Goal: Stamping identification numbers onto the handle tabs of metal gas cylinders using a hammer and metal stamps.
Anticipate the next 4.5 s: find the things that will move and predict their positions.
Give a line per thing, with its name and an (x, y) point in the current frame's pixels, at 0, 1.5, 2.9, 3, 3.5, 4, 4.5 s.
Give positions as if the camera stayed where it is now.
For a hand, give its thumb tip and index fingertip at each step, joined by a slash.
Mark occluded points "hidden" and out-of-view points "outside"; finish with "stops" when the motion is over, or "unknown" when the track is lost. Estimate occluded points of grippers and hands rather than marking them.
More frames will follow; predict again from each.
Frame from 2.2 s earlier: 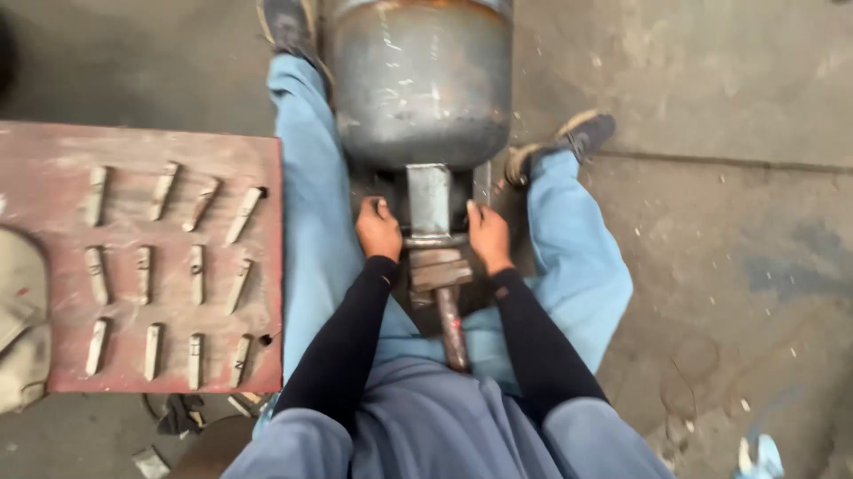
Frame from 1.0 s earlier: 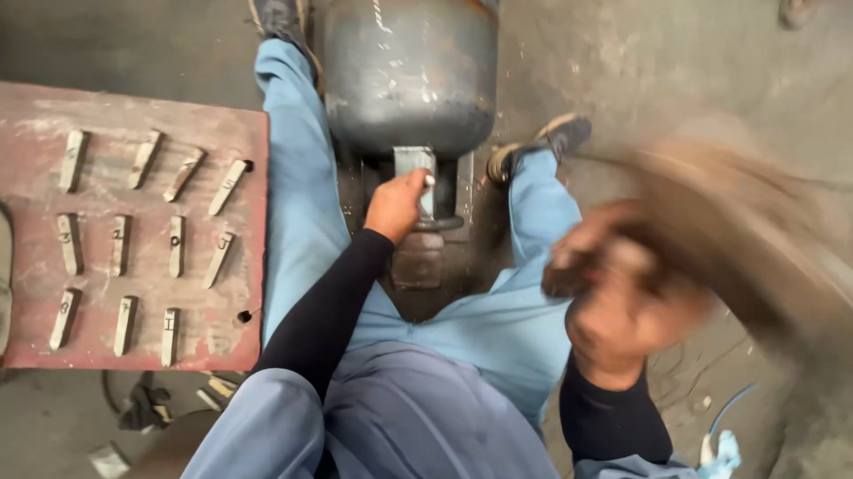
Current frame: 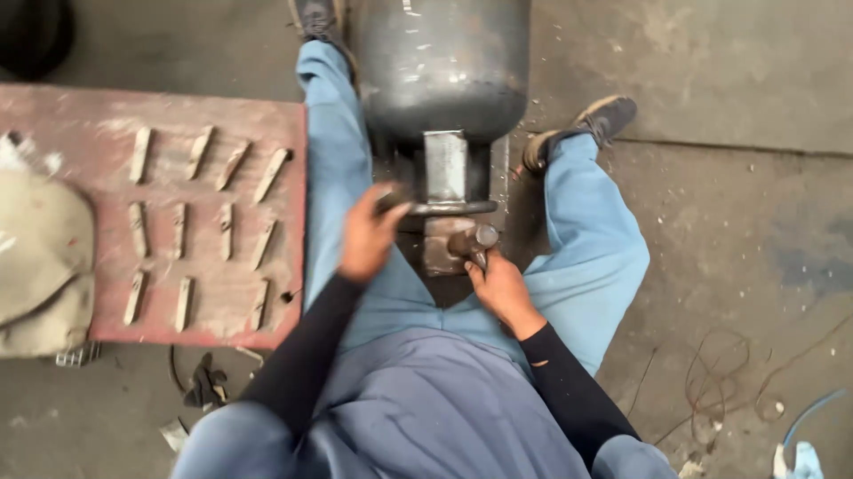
gray metal gas cylinder: (445, 67) (456, 32) stops
short steel hammer: (475, 245) (447, 253) (460, 238) (461, 257) (485, 211) (710, 179) (482, 235)
steel stamp marked 5: (271, 174) (271, 174) (271, 174) (286, 173) (452, 144) (470, 153) (300, 110)
steel stamp marked H: (391, 201) (230, 308) stops
left hand: (397, 211)/(397, 195) (402, 138)/(405, 152) (270, 180)/(262, 165) (288, 187)/(277, 164) (460, 160)/(451, 146) (461, 173)/(464, 164) (323, 148)/(320, 125)
right hand: (469, 262)/(481, 256) (469, 121)/(474, 135) (459, 258)/(467, 265) (448, 268)/(452, 271) (478, 233)/(495, 226) (587, 211)/(590, 206) (479, 257)/(496, 247)

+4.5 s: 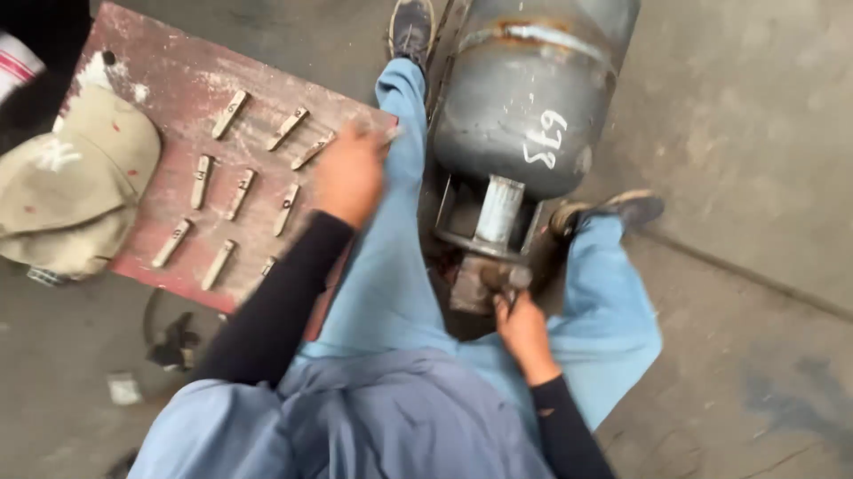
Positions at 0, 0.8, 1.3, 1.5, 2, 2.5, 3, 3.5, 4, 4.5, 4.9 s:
short steel hammer: (507, 279) (506, 284) (521, 236) (537, 272) (511, 288) (583, 264) (522, 283) (518, 297) (643, 288) (538, 278) (513, 291)
steel stamp marked 6: (229, 114) (229, 114) (229, 114) (229, 114) (229, 114) (229, 114) (229, 114) (403, 187) (510, 220) (278, 49) (239, 125)
steel stamp marked 8: (287, 129) (287, 129) (287, 129) (287, 129) (450, 203) (519, 224) (319, 100) (290, 144) stops
rust-stained steel stamp: (313, 150) (513, 201) (503, 202) (361, 128) (328, 173) stops
steel stamp marked 5: (386, 137) (354, 186) stops
steel letter stamp: (217, 265) (217, 265) (217, 265) (217, 265) (217, 265) (217, 265) (217, 265) (217, 265) (217, 265) (220, 279) (222, 291)
left hand: (387, 169)/(391, 148) (509, 209)/(512, 196) (484, 200)/(489, 188) (365, 141)/(368, 125) (442, 212)/(439, 195) (503, 226)/(511, 214) (332, 126)/(332, 113) (397, 200)/(397, 184) (507, 225)/(512, 214) (283, 73)/(280, 53) (224, 320)/(207, 300)
right hand: (502, 301)/(519, 295) (505, 301)/(518, 299) (517, 262)/(537, 257) (528, 287)/(544, 281) (504, 306)/(520, 302) (563, 297)/(567, 293) (511, 302)/(528, 295) (509, 317)/(524, 314) (586, 300)/(581, 315) (523, 294)/(543, 286) (503, 308)/(520, 304)

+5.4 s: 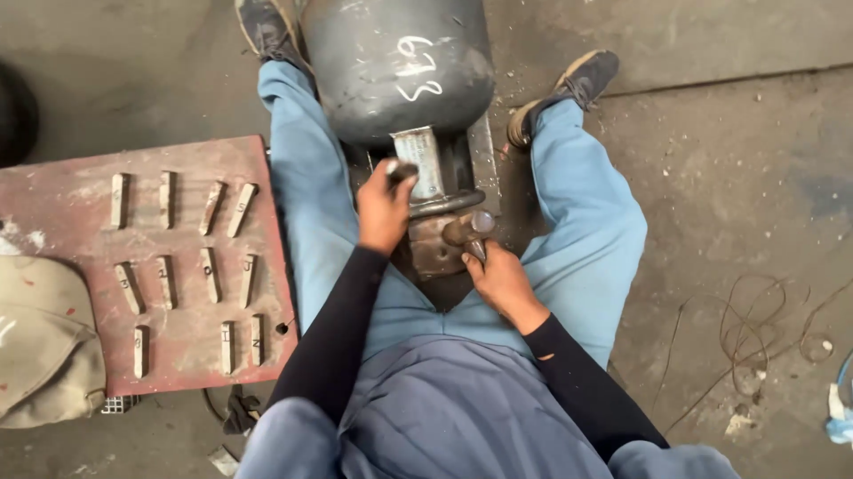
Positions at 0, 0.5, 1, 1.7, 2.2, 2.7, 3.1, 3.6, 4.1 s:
short steel hammer: (471, 232) (502, 181) (474, 219) (505, 205) (462, 217) (458, 232) (473, 239) (467, 154) (447, 250)
steel stamp marked 3: (129, 287) (129, 287) (129, 287) (425, 156) (353, 137) (104, 256) stops
steel stamp marked J: (248, 281) (248, 281) (248, 281) (248, 281) (248, 281) (233, 266) (407, 171) (424, 170) (247, 252)
steel letter stamp: (401, 172) (430, 167) (173, 334) stops
left hand: (409, 181)/(402, 168) (428, 176)/(431, 162) (177, 308)/(150, 298) (433, 169)/(430, 156) (341, 160)/(341, 149) (244, 285)/(216, 258) (417, 186)/(410, 171) (422, 184)/(423, 168) (257, 277)/(240, 257)
right hand: (466, 255)/(480, 252) (477, 214)/(491, 209) (464, 240)/(481, 228) (491, 236)/(500, 235) (460, 242)/(478, 228) (458, 256)/(475, 244) (467, 265)/(480, 265) (450, 202)/(465, 197) (456, 231)/(479, 232)

